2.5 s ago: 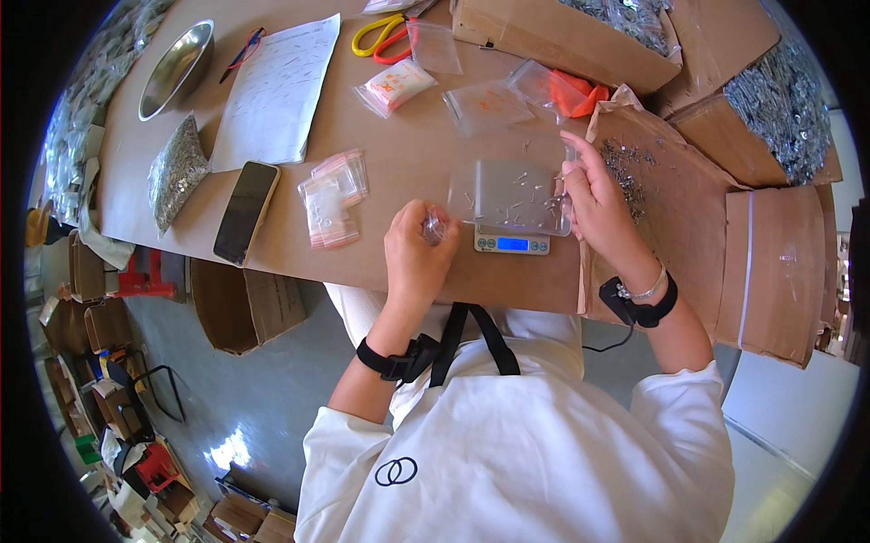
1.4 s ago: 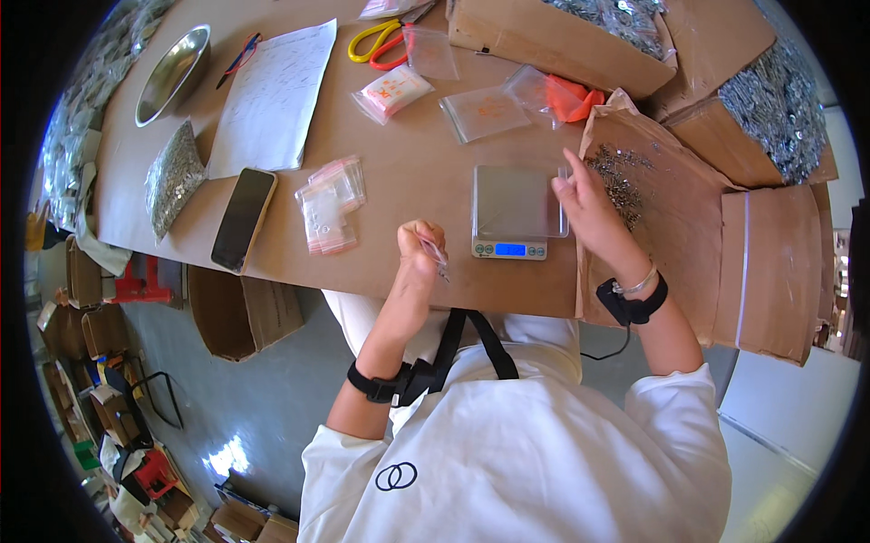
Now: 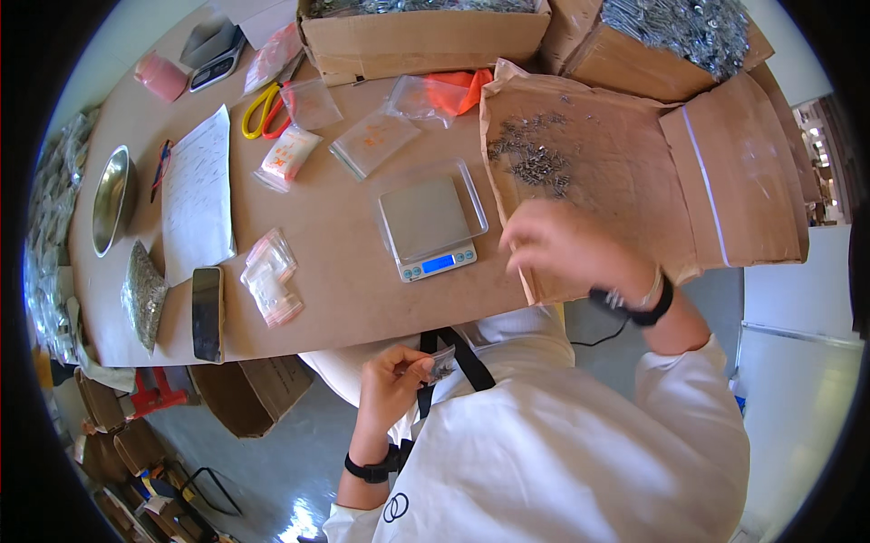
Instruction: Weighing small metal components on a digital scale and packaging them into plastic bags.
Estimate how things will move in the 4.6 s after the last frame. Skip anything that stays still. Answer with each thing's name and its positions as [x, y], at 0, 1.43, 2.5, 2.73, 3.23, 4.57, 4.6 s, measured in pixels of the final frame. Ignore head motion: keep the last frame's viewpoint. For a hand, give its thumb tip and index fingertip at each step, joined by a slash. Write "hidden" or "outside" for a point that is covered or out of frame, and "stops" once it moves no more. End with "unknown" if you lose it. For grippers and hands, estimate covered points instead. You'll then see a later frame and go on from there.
clear plastic weighing tray: [430, 213] [430, 213] [430, 213] [430, 213] [380, 224] [420, 219] [420, 219]
small clear zip bag: hidden [357, 323] [351, 316] [359, 295] [374, 274] [414, 314] [416, 314]
batch of small metal screws: hidden [441, 208] [441, 208] [440, 209] [384, 245] [414, 318] [415, 320]
left hand: [431, 363]/[428, 356] [362, 349]/[369, 337] [361, 312]/[349, 317] [369, 287]/[354, 281] [382, 270]/[373, 267] [394, 309]/[392, 301] [397, 311]/[394, 304]
right hand: [514, 267]/[512, 243] [469, 166]/[458, 170] [493, 168]/[499, 154] [467, 181]/[473, 163] [441, 192]/[434, 138] [432, 300]/[438, 290] [433, 302]/[438, 292]

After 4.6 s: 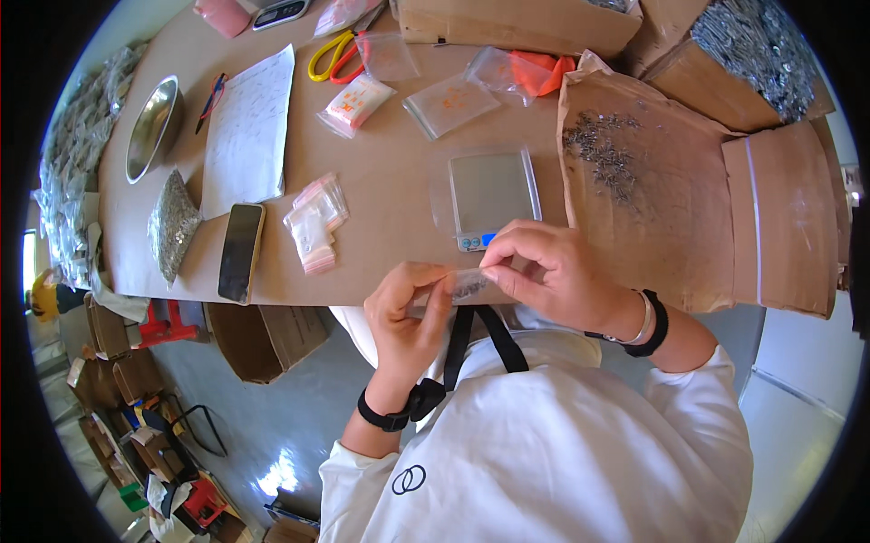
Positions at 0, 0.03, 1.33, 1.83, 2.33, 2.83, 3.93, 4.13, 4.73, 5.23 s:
clear plastic weighing tray: [485, 191] [485, 191] [485, 191] [485, 191] [485, 191] [485, 191] [485, 191] [485, 191] [488, 190] [463, 187]
small clear zip bag: hidden hidden [319, 248] [382, 252] [374, 297] [381, 293] [386, 266] [383, 266] [396, 261] [410, 240]
batch of small metal screws: hidden hidden [611, 143] [505, 194] [502, 187] [502, 187] [502, 187] [502, 187] [502, 194] [479, 198]
left hand: [445, 277]/[444, 268] [447, 280]/[446, 272] [363, 287]/[330, 253] [417, 308]/[385, 263] [354, 302]/[366, 291] [365, 286]/[361, 288] [403, 263]/[390, 244] [406, 260]/[390, 239] [419, 251]/[401, 247] [433, 234]/[406, 210]
right hand: [490, 274]/[497, 265] [490, 276]/[497, 267] [603, 143]/[605, 139] [515, 187]/[506, 177] [582, 144]/[584, 131] [611, 149]/[611, 142] [610, 127]/[586, 123] [605, 133]/[592, 125] [522, 160]/[532, 146] [520, 154]/[509, 129]

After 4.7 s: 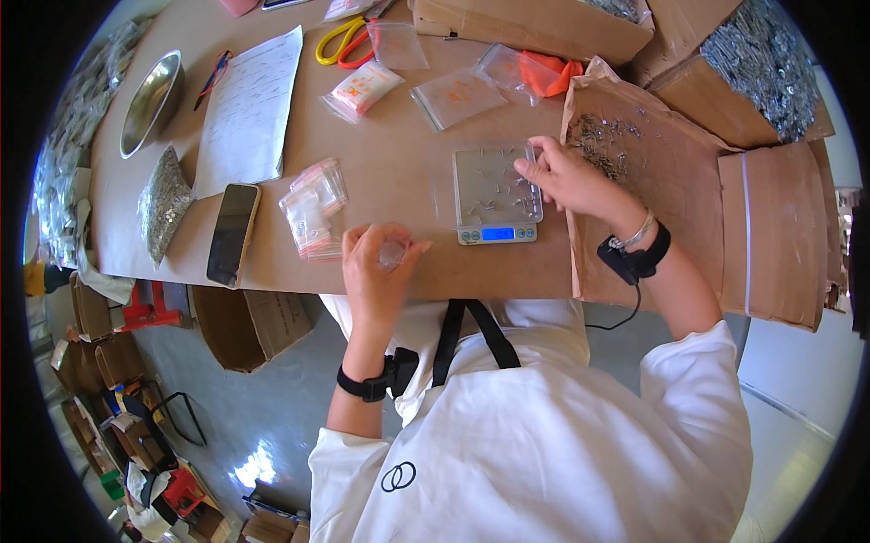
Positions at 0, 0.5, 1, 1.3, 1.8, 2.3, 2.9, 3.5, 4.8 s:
clear plastic weighing tray: [491, 185] [471, 179] [463, 183] [493, 185] stops
small clear zip bag: [393, 251] [408, 231] [410, 227] [401, 248] [456, 250] [465, 285] [496, 330] [496, 326] hidden
batch of small metal screws: [504, 190] [487, 191] [409, 228] [406, 261] [460, 258] [479, 298] [496, 335] hidden hidden
left hand: [417, 242]/[399, 237] [432, 226]/[407, 199] [431, 224]/[405, 199] [387, 240]/[396, 202] [419, 281]/[429, 221] [449, 279]/[447, 278] [481, 325]/[480, 322] [481, 329]/[484, 323] [418, 296]/[374, 242]
right hand: [525, 158]/[535, 145] [528, 151]/[518, 125] [521, 156]/[517, 109] [532, 153]/[534, 128] [472, 256]/[477, 242] [488, 283]/[490, 272] [525, 316]/[523, 304] [509, 331]/[512, 321] [591, 163]/[588, 161]

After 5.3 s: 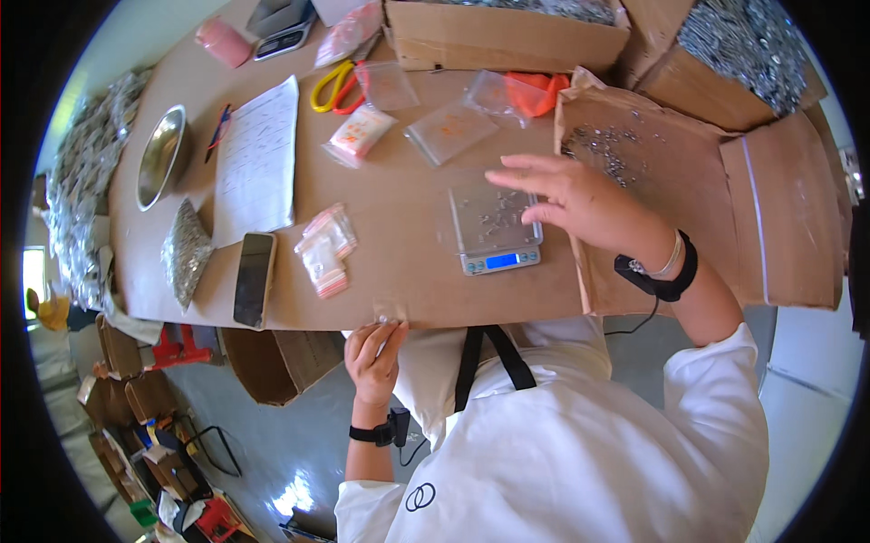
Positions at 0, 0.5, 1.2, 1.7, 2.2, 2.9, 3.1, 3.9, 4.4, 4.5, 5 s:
clear plastic weighing tray: [489, 214] [489, 214] [489, 214] [489, 214] [489, 214] [489, 214] [489, 214] [494, 211] [463, 225] [458, 229] [489, 214]
small clear zip bag: [390, 315] [383, 321] [400, 313] [413, 314] [416, 319] [406, 308] [411, 307] [424, 264] [424, 263] [425, 263] [425, 292]
batch of small metal screws: [503, 213] [503, 213] [503, 213] [503, 213] [503, 213] [503, 213] [503, 213] [507, 211] [406, 272] [424, 263] [443, 285]
left hand: [401, 336]/[403, 324] [364, 337]/[377, 312] [381, 316]/[393, 300] [386, 306]/[394, 293] [398, 308]/[390, 316] [414, 306]/[405, 299] [414, 307]/[401, 307] [435, 254]/[422, 256] [436, 255]/[419, 261] [437, 254]/[420, 260] [428, 287]/[424, 281]
right hand: [532, 205]/[513, 186] [573, 171]/[572, 131] [601, 153]/[596, 152] [568, 176]/[562, 174] [591, 169]/[588, 163] [545, 181]/[536, 173] [584, 171]/[579, 167] [533, 181]/[530, 158] [517, 197]/[514, 155] [514, 203]/[511, 156] [514, 190]/[522, 161]

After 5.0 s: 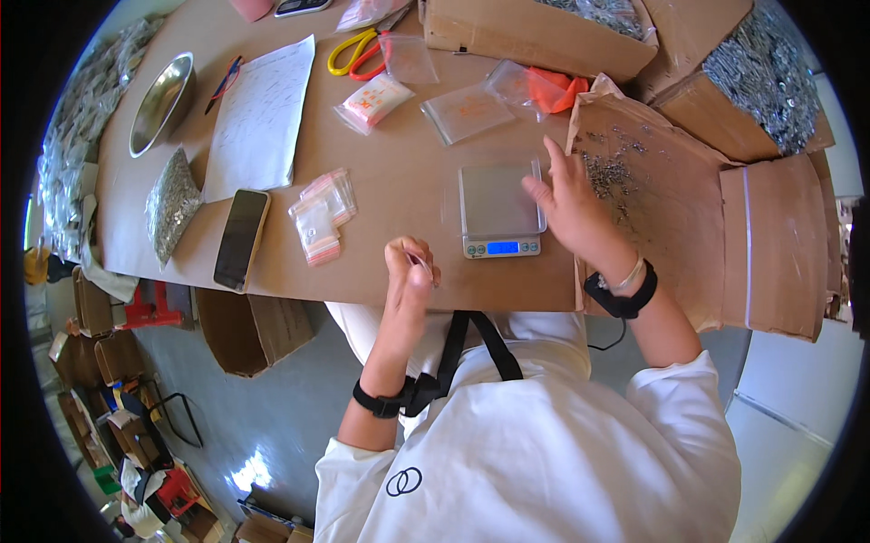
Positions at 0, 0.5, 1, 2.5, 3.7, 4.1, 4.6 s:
small clear zip bag: [423, 267] [462, 286] [479, 313] hidden hidden hidden hidden
small clear zip bag: hidden hidden hidden [376, 241] [374, 283] [389, 283] [400, 276]
batch of small metal screws: [441, 263] [463, 292] hidden hidden hidden hidden hidden
batch of small metal screws: hidden hidden hidden [530, 176] [501, 190] stops
left hand: [427, 262]/[421, 257] [446, 286]/[445, 277] [464, 308]/[462, 304] [422, 301]/[381, 250] [378, 273]/[371, 283] [403, 284]/[392, 276] [413, 271]/[404, 263]
right hand: [522, 177]/[533, 151] [491, 277]/[496, 269] [494, 317]/[499, 308] [526, 185]/[520, 174] [559, 174]/[536, 170] [525, 178]/[514, 178] [612, 172]/[591, 164]

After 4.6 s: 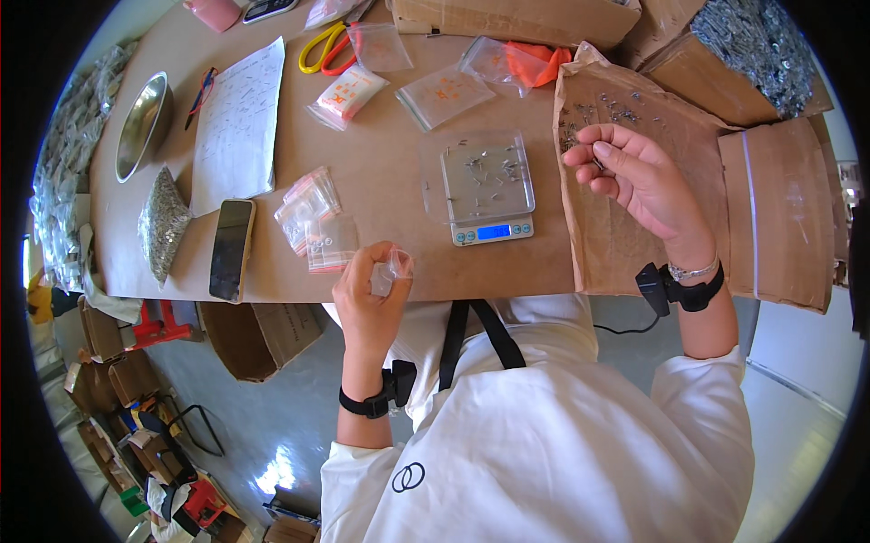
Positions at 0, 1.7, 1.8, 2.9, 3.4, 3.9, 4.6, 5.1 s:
small clear zip bag: [391, 270] [440, 284] [432, 281] [423, 234] [399, 259] [454, 270] [496, 321] [488, 330]
batch of small metal screws: [491, 171] [491, 171] [491, 171] [407, 236] [402, 265] [460, 277] hidden hidden
left hand: [404, 264]/[394, 257] [466, 287]/[448, 278] [459, 279]/[441, 275] [435, 233]/[415, 235] [448, 252]/[410, 252] [460, 289]/[447, 262] [484, 324]/[484, 316] [475, 333]/[472, 326]
right hand: [604, 144]/[580, 137] [490, 249]/[487, 228] [508, 210]/[509, 189] [521, 177]/[522, 107] [526, 156]/[531, 118] [474, 273]/[479, 260] [500, 324]/[505, 314] [501, 334]/[504, 321]

